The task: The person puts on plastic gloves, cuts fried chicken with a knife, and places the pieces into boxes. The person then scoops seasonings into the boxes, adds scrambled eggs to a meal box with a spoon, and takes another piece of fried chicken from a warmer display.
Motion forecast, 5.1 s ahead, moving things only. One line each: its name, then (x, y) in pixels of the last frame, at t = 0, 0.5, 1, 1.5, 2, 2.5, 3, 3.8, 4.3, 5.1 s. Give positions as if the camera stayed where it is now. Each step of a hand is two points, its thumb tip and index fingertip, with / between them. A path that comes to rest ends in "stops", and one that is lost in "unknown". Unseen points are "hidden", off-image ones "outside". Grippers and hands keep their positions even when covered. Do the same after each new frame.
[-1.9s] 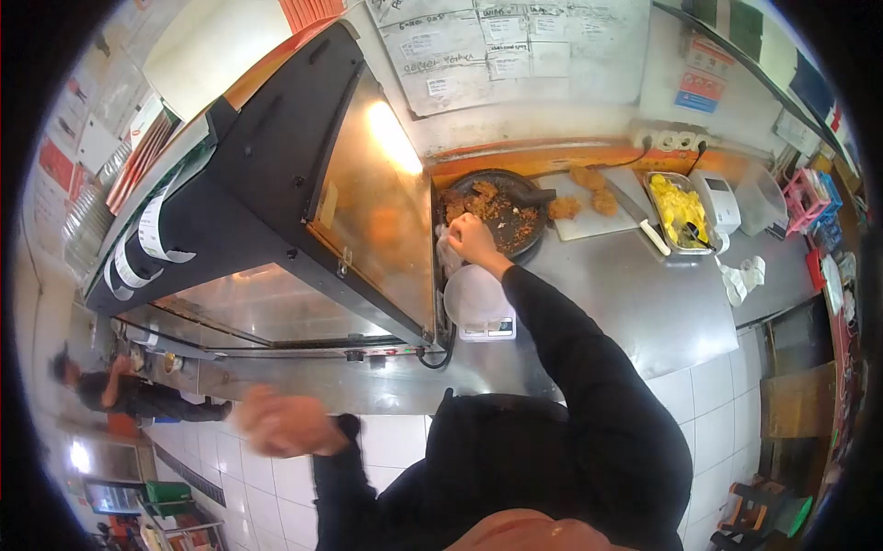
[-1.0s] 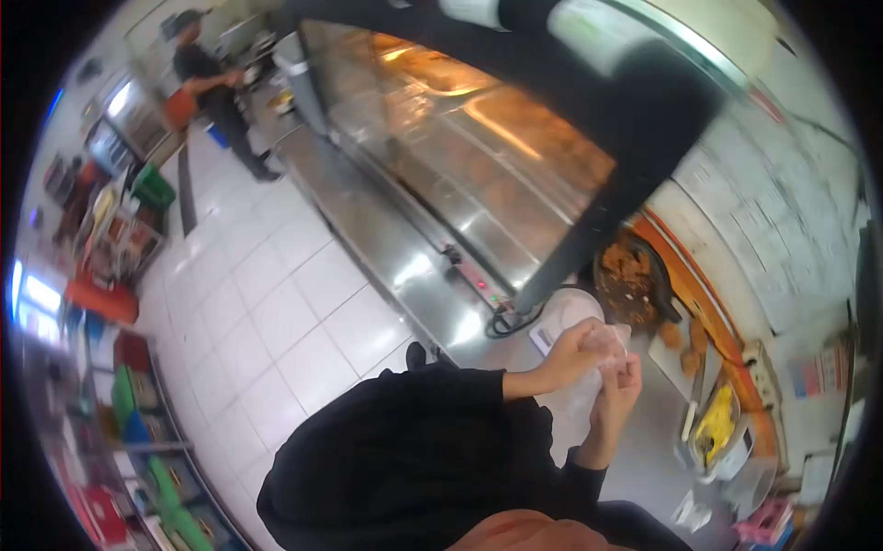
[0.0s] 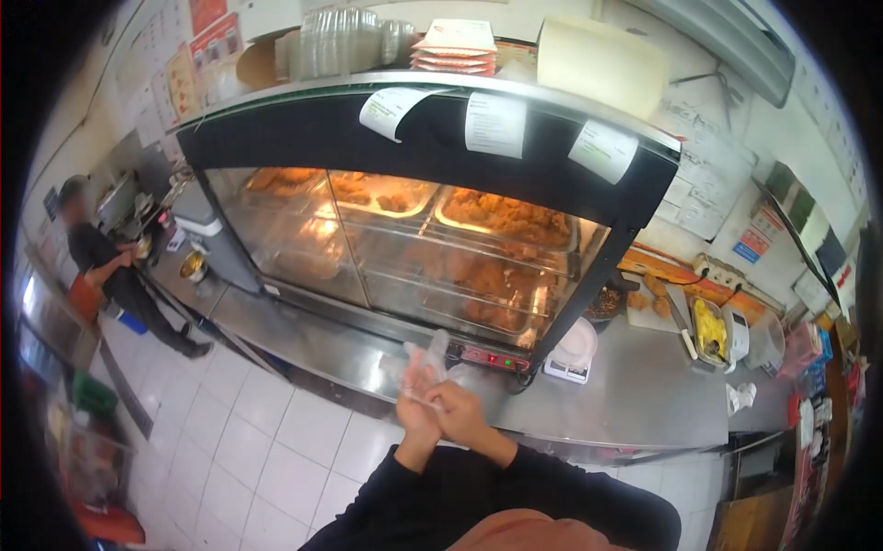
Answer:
kitchen knife with white handle: (680, 324) (680, 324) (680, 324) (680, 324) (680, 324) (680, 324) (680, 324) (682, 318) (700, 339) (682, 327)
round fried chicken fillet: (661, 306) (661, 306) (661, 306) (661, 306) (661, 306) (661, 306) (661, 306) (661, 306) (676, 301) (699, 296)
left hand: (405, 372)/(422, 353) (374, 366)/(415, 354) (329, 345)/(399, 321) (315, 354)/(383, 324) (303, 359)/(356, 319) (343, 346)/(408, 308) (575, 315)/(606, 337) (689, 303)/(684, 315) (687, 304)/(679, 298) (669, 299)/(663, 289)
right hand: (433, 402)/(432, 399) (405, 395)/(405, 385) (430, 342)/(433, 331) (428, 349)/(429, 339) (360, 413)/(366, 387) (384, 439)/(383, 433) (591, 408)/(590, 404) (687, 333)/(691, 324) (703, 355)/(702, 358) (691, 346)/(690, 346)

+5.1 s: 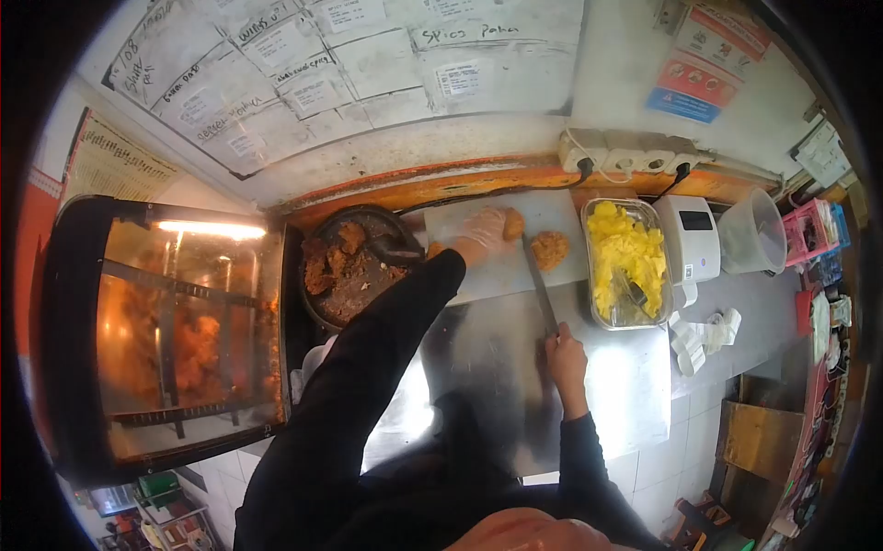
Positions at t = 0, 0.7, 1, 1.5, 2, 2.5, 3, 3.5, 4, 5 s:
kitchen knife with white handle: (542, 292) (522, 259) (518, 256) (518, 254) (522, 264) (512, 251) (505, 251) (499, 260) (524, 251) (532, 252)
oblong fried chicken fillet: (506, 223) (517, 249) (512, 250) (512, 249) (514, 261) (508, 264) (514, 260) (511, 259) (519, 258) (522, 257)
left hand: (510, 241)/(500, 220) (502, 268)/(495, 250) (497, 279)/(499, 253) (493, 277)/(498, 251) (486, 286)/(496, 259) (477, 264)/(478, 231) (479, 248)/(492, 223) (473, 261)/(483, 231) (497, 247)/(504, 217) unknown
right hand: (553, 337)/(558, 331) (544, 314)/(551, 307) (543, 308)/(550, 295) (545, 300)/(549, 291) (546, 313)/(550, 308) (542, 297)/(545, 290) (529, 290)/(533, 287) (526, 305)/(527, 297) (548, 296)/(550, 283) (554, 290)/(555, 284)

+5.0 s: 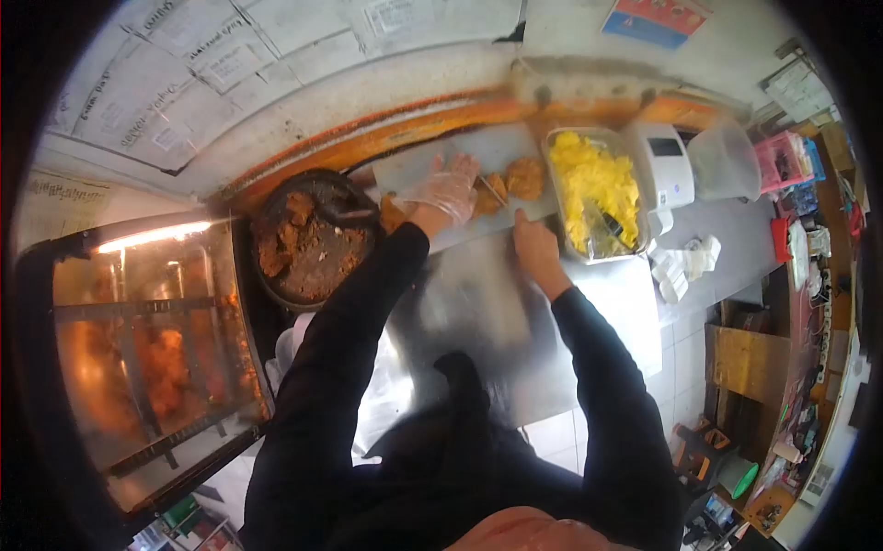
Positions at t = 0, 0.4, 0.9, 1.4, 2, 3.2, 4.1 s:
kitchen knife with white handle: (494, 191) (493, 188) (547, 178) (552, 209) (546, 217) (477, 189) (426, 210)
right hand: (523, 228)/(524, 222) (523, 222)/(525, 217) (568, 239)/(574, 237) (569, 279)/(572, 278) (562, 278)/(564, 274) (489, 231)/(492, 228) (429, 285)/(440, 260)

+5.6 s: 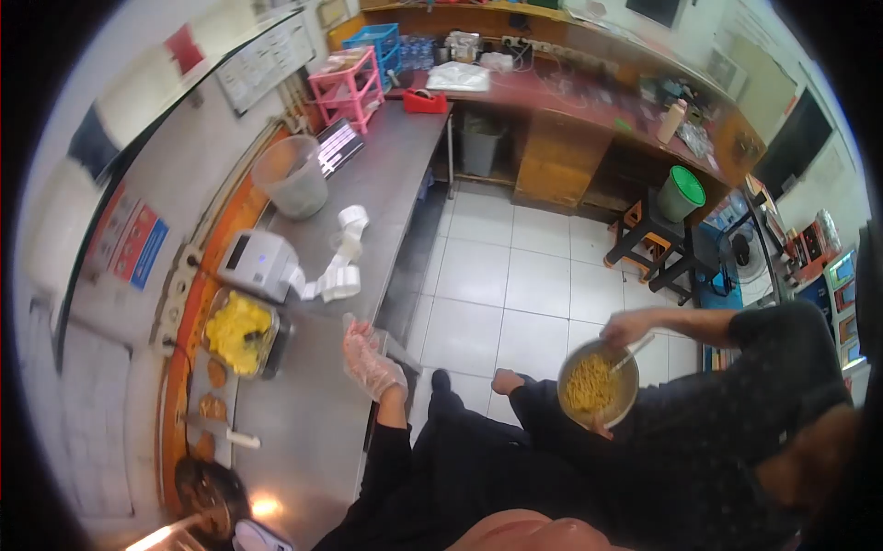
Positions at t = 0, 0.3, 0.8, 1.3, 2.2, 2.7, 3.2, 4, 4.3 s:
left hand: (359, 332)/(356, 319) (376, 216)/(370, 214) (554, 105)/(550, 101) (540, 82)/(534, 83) (582, 63)/(575, 62) (588, 80)/(582, 80) (690, 239)/(688, 247) (639, 473)/(629, 483) (608, 545)/(591, 535)
right hand: (516, 380)/(515, 381) (507, 315)/(506, 316) (605, 357)/(607, 364) (626, 173)/(625, 171) (645, 120)/(650, 116) (642, 119)/(646, 114) (612, 166)/(605, 158) (478, 318)/(474, 318) (489, 481)/(482, 483)

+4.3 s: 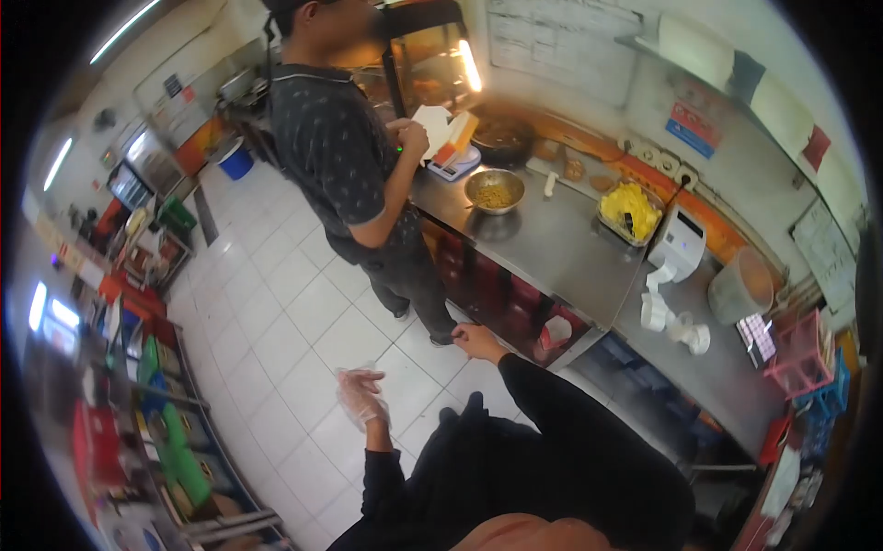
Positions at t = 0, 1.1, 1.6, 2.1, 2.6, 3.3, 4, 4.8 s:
kitchen knife with white handle: (556, 168) (559, 156) (619, 174) (625, 171) (602, 166) (591, 172) stops
left hand: (344, 373)/(363, 372) (569, 123)/(574, 130) (585, 153)/(573, 141) (585, 153)/(584, 146) (587, 167)/(586, 156) (577, 157)/(587, 150) stops
right hand: (459, 344)/(460, 339) (552, 175)/(564, 170) (617, 185)/(615, 191) (621, 185)/(618, 191) (604, 178)/(611, 174) (591, 181)/(596, 182) (585, 182)/(591, 183) (581, 181)/(586, 183)

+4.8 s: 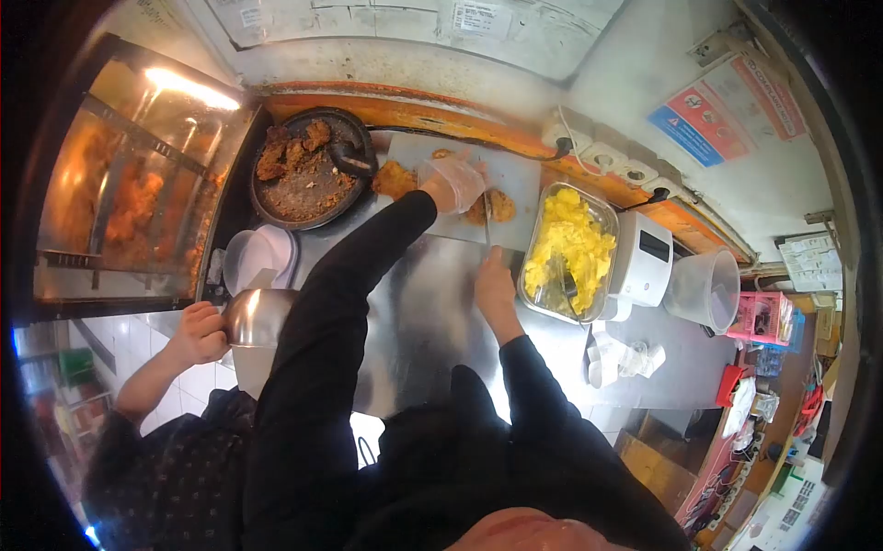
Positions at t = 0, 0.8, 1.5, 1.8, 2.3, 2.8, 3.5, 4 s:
kitchen knife with white handle: (488, 216) (479, 215) (473, 212) (475, 207) (501, 213) (510, 213) (510, 219) (560, 232)
left hand: (469, 189)/(486, 178) (462, 189)/(478, 177) (457, 187)/(477, 175) (463, 174)/(484, 161) (480, 186)/(502, 174) (490, 183)/(512, 170) (502, 181)/(521, 168) (504, 209)/(523, 220)
right hand: (486, 262)/(494, 253) (475, 264)/(485, 255) (467, 258)/(476, 247) (481, 245)/(491, 233) (497, 257)/(511, 244) (501, 253)/(518, 241) (500, 258)/(516, 249) (542, 300)/(558, 289)

